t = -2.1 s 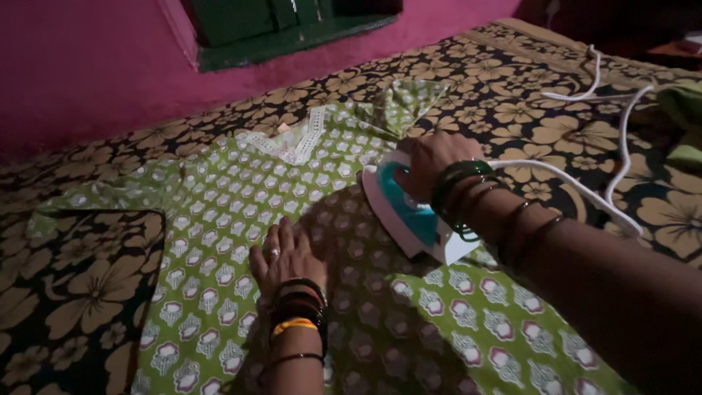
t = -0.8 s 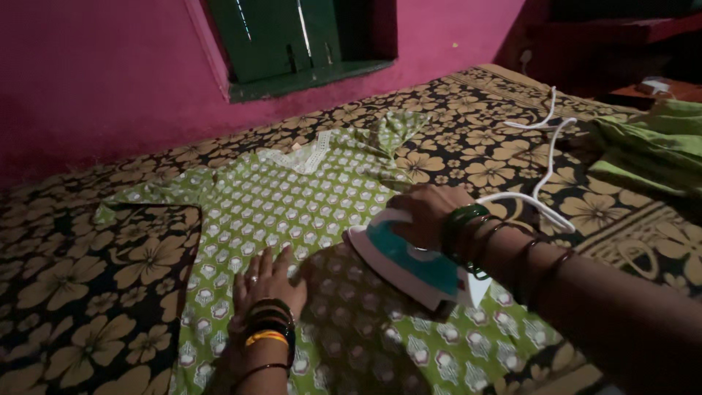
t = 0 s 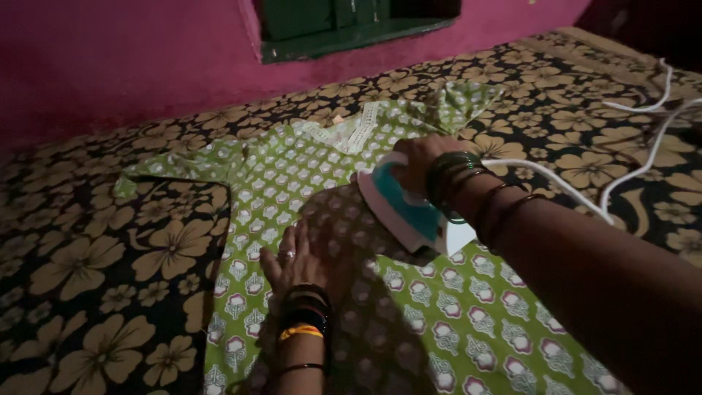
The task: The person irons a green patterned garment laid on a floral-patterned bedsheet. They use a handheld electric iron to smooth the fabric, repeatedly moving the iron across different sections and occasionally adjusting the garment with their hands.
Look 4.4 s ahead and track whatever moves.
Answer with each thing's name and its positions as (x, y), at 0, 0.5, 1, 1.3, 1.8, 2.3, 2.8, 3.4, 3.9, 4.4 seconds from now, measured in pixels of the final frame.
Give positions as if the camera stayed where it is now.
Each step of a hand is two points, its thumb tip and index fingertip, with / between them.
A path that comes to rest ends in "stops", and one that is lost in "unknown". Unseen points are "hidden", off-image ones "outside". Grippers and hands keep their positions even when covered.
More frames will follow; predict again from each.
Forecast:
white and teal electric iron: (412, 207) (427, 287) (395, 309) (357, 262) (310, 214) (304, 275) (290, 246) (273, 211) (281, 301) (285, 326)
left hand: (316, 265)/(313, 253) (304, 294)/(301, 278) (263, 323)/(249, 274) (253, 296)/(233, 257) (248, 271)/(218, 239) (214, 277)/(205, 243) (214, 246)/(212, 251) (258, 266)/(242, 251) (202, 281)/(184, 249) (200, 341)/(188, 284)
right hand: (390, 171)/(397, 150) (401, 258)/(389, 231) (361, 270)/(368, 241) (325, 227)/(353, 209) (280, 184)/(312, 174) (266, 260)/(294, 231) (259, 217)/(295, 202) (239, 183)/(269, 165) (233, 289)/(265, 254) (236, 299)/(279, 271)

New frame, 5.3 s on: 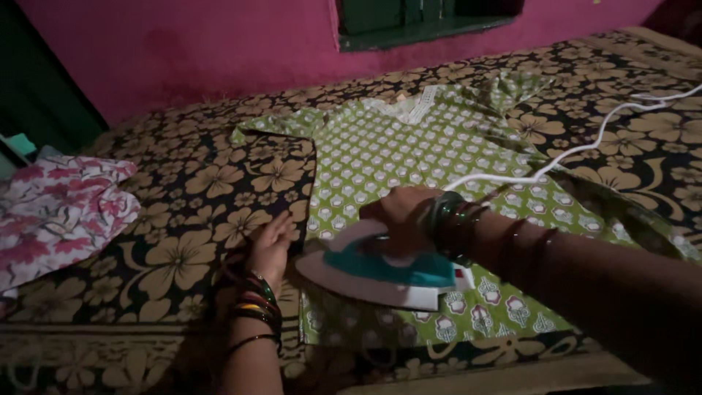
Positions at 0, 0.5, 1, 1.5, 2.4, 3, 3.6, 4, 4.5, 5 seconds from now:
white and teal electric iron: (385, 264) (424, 257) (419, 245) (391, 192) (433, 213) (417, 183) (405, 162) (438, 192) (458, 197) (444, 160)
left hand: (287, 234)/(287, 217) (313, 227)/(311, 215) (344, 219)/(331, 209) (343, 205)/(330, 191) (360, 213)/(344, 194) (373, 200)/(356, 174) (369, 185)/(352, 163) (372, 194)/(356, 175) (398, 202)/(390, 181) (403, 174)/(391, 151)
right hand: (359, 254)/(365, 230) (389, 224)/(419, 208) (404, 203)/(413, 177) (377, 151)/(380, 136) (415, 174)/(411, 155) (411, 148)/(405, 134) (390, 131)/(389, 120) (427, 154)/(422, 140) (461, 160)/(451, 144) (443, 122)/(439, 127)

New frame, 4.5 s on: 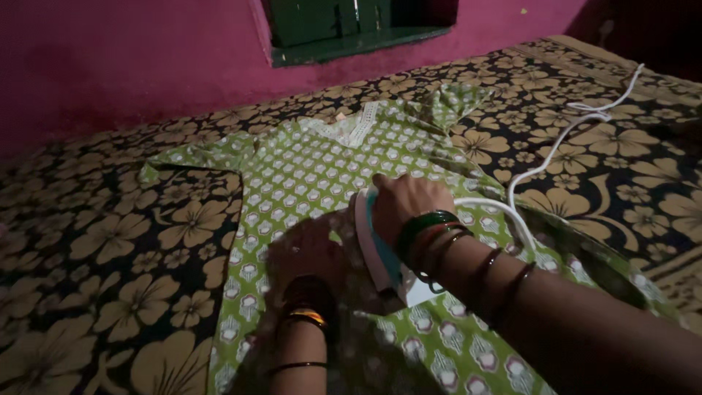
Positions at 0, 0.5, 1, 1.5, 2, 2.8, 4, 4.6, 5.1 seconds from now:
white and teal electric iron: (395, 246) (379, 197) (399, 216) (446, 245) (437, 209) (443, 208) (453, 181) (473, 198) (528, 232)
left hand: (333, 247)/(323, 222) (335, 216)/(320, 188) (340, 219)/(321, 202) (362, 245)/(338, 223) (370, 221)/(348, 198) (344, 232)/(333, 203) (430, 200)/(415, 167) (426, 210)/(403, 185) (434, 222)/(420, 202)
right hand: (393, 203)/(382, 182) (373, 154)/(370, 158) (390, 173)/(383, 168) (436, 189)/(441, 190) (433, 165)/(434, 167) (439, 166)/(432, 157) (455, 143)/(451, 140) (465, 161)/(458, 145) (531, 185)/(514, 176)

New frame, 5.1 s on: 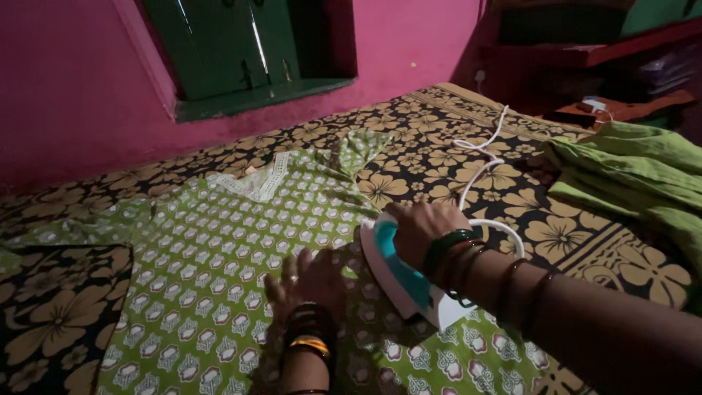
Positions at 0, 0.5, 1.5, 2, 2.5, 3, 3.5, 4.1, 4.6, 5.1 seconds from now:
white and teal electric iron: (414, 272) (401, 227) (411, 250) (383, 218) (360, 203) (377, 245) (395, 290) (341, 245) (313, 234) (327, 291)
left hand: (337, 271)/(324, 250) (316, 268)/(308, 233) (313, 265)/(312, 231) (329, 246)/(317, 218) (325, 239)/(310, 215) (318, 260)/(302, 242) (308, 298)/(299, 274) (253, 294)/(249, 268) (268, 273)/(252, 250) (248, 313)/(232, 286)
right hand: (408, 229)/(397, 220) (397, 195)/(382, 179) (405, 229)/(395, 208) (384, 195)/(380, 184) (359, 182)/(357, 170) (372, 222)/(368, 206) (388, 265)/(383, 244) (340, 217)/(341, 210) (317, 215)/(319, 202) (324, 276)/(317, 251)

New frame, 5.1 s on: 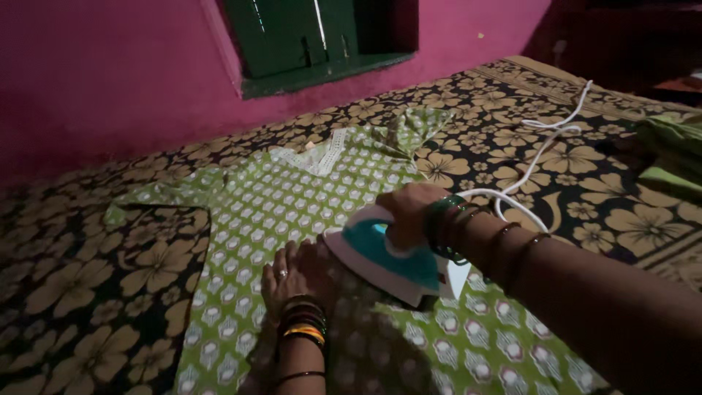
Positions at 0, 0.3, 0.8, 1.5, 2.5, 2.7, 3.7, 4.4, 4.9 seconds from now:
white and teal electric iron: (396, 255) (396, 292) (359, 256) (332, 216) (338, 313) (327, 300) (286, 382) (261, 340) outside
left hand: (316, 272)/(301, 246) (293, 297)/(294, 257) (270, 294)/(268, 267) (286, 247)/(268, 229) (223, 320)/(215, 291) (219, 324)/(201, 301) (189, 337)/(185, 309) (187, 350)/(180, 312) (187, 338)/(187, 310)
right hand: (394, 240)/(386, 217) (393, 267)/(387, 245) (363, 226)/(361, 215) (330, 204)/(334, 186) (338, 294)/(333, 264) (330, 286)/(321, 257) (231, 386)/(265, 338) (214, 326)/(256, 291) outside/(278, 369)

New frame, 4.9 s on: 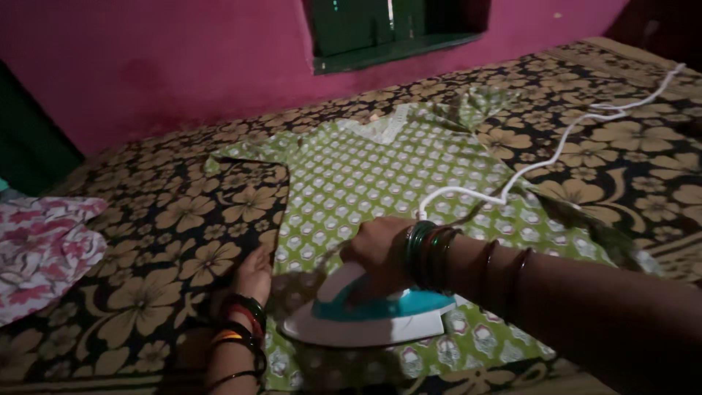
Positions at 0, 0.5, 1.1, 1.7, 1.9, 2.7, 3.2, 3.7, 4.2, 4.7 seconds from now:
white and teal electric iron: (373, 306) (490, 272) (559, 237) (576, 219) (559, 207) (643, 259) (576, 219) (489, 185) (480, 177) (495, 220)
left hand: (268, 263)/(268, 242) (363, 266)/(361, 226) (408, 242)/(393, 217) (491, 235)/(470, 209) (485, 225)/(468, 197) (486, 222)/(465, 198) (433, 226)/(442, 193) (436, 197)/(417, 176) (425, 190)/(404, 170) (419, 220)/(400, 204)
right hand: (351, 303)/(360, 271) (471, 266)/(477, 239) (527, 198)/(561, 186) (540, 184)/(578, 175) (527, 181)/(561, 168) (600, 214)/(654, 206) (543, 189)/(579, 178) (470, 160)/(490, 152) (456, 160)/(480, 146) (460, 199)/(485, 186)

